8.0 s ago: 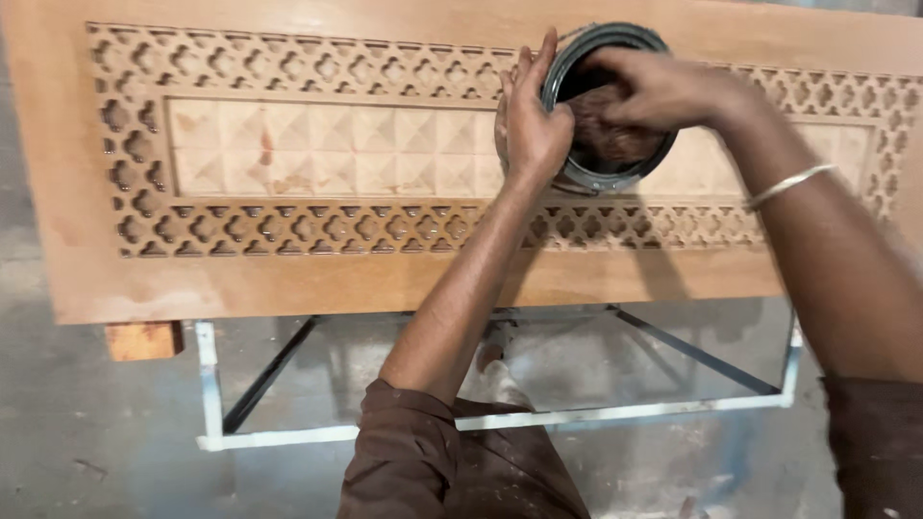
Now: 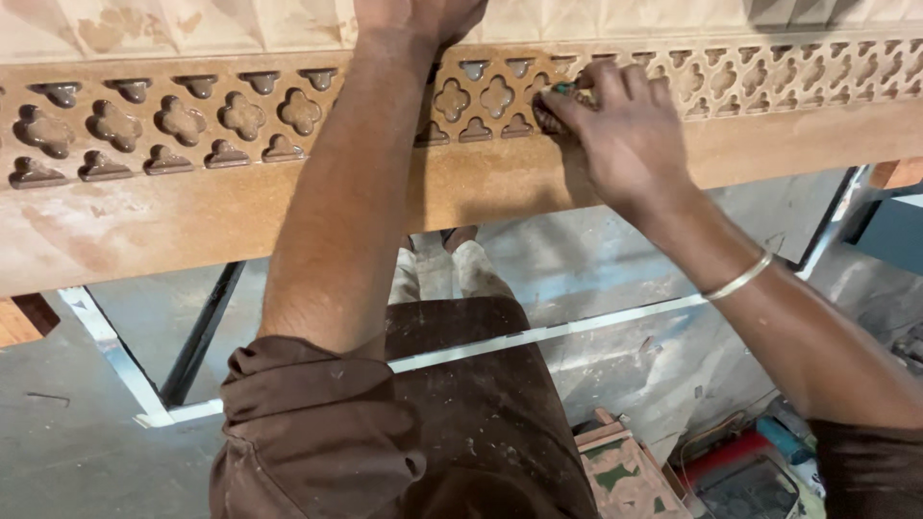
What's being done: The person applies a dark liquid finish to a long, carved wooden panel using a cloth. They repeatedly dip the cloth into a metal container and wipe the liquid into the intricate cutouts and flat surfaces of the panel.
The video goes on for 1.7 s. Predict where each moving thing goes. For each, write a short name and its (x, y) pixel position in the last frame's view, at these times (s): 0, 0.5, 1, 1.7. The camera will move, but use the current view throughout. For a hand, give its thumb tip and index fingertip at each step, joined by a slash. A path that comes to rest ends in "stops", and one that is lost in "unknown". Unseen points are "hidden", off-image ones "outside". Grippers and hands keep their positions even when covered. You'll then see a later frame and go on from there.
stained brown cloth: (562, 107) (552, 112) outside outside
right hand: (569, 132)/(553, 97) (544, 143)/(533, 112) outside outside

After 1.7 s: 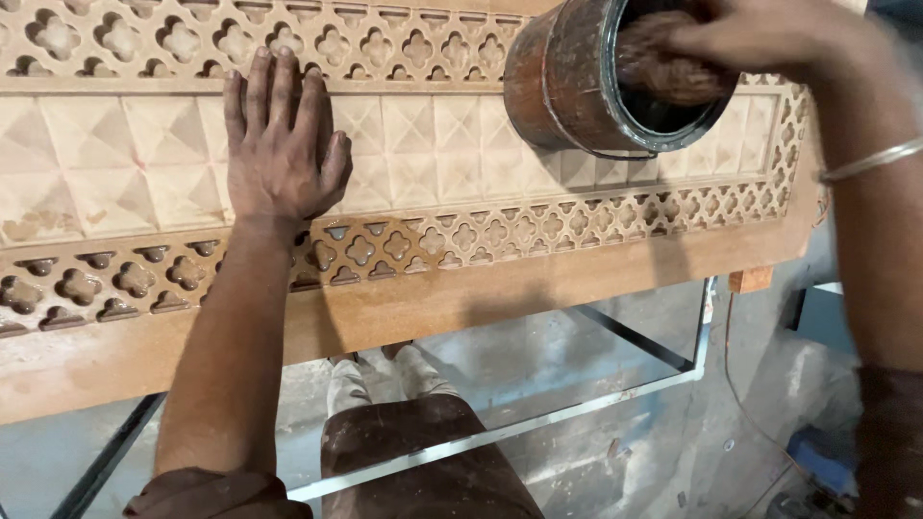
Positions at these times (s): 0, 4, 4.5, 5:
stained brown cloth: (666, 61) (450, 228) (456, 231) (407, 270)
right hand: (657, 45)/(645, 25) (466, 234)/(435, 219) (486, 248)/(458, 234) (415, 295)/(406, 278)

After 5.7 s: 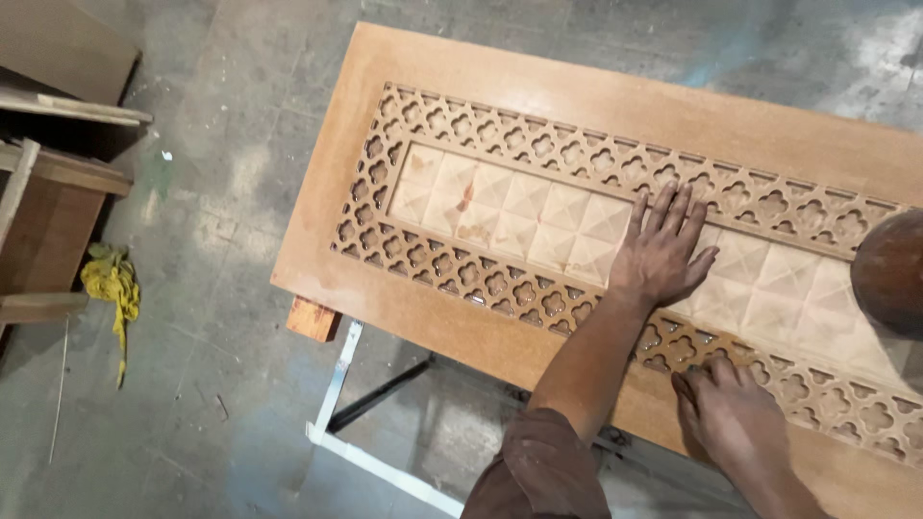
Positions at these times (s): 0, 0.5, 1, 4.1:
stained brown cloth: (692, 383) (693, 379) (688, 379) (742, 342)
right hand: (684, 397)/(693, 386) (713, 410)/(691, 372) (702, 405)/(684, 373) (723, 365)/(708, 335)

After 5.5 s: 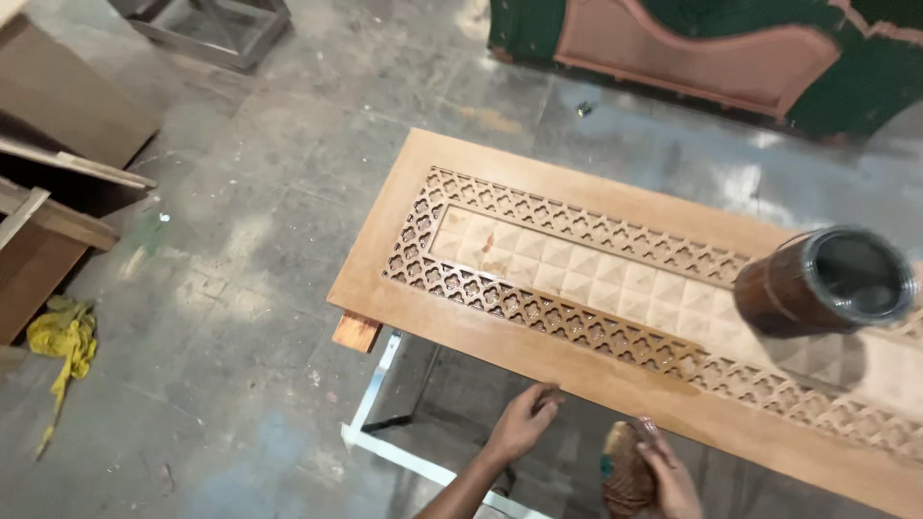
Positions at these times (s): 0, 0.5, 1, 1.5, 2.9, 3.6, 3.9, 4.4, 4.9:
stained brown cloth: (625, 469) (618, 456) outside outside outside outside (922, 518) (723, 388) (763, 401)
left hand: (551, 405)/(554, 386) (547, 445)/(548, 434) outside/(536, 517) outside outside outside outside (620, 413)/(624, 410) (590, 381)/(593, 378)
right hand: (646, 442)/(639, 424) (636, 455)/(623, 426) outside outside outside outside outside/(913, 491) (706, 408)/(705, 372) (763, 429)/(744, 392)

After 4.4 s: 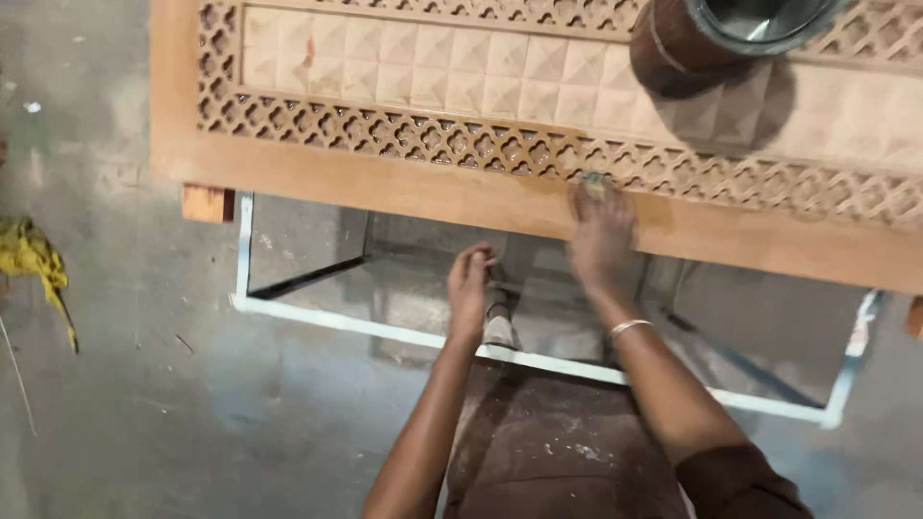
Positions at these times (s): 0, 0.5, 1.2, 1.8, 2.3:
stained brown cloth: (593, 195) (641, 194) (424, 199) (863, 180) hidden
left hand: (479, 253)/(488, 246) (447, 224)/(454, 217) (392, 222)/(392, 206) (526, 198)/(527, 183) (514, 180)/(515, 164)
right hand: (575, 221)/(574, 181) (638, 224)/(621, 190) (421, 228)/(408, 197) (882, 198)/(906, 166) outside

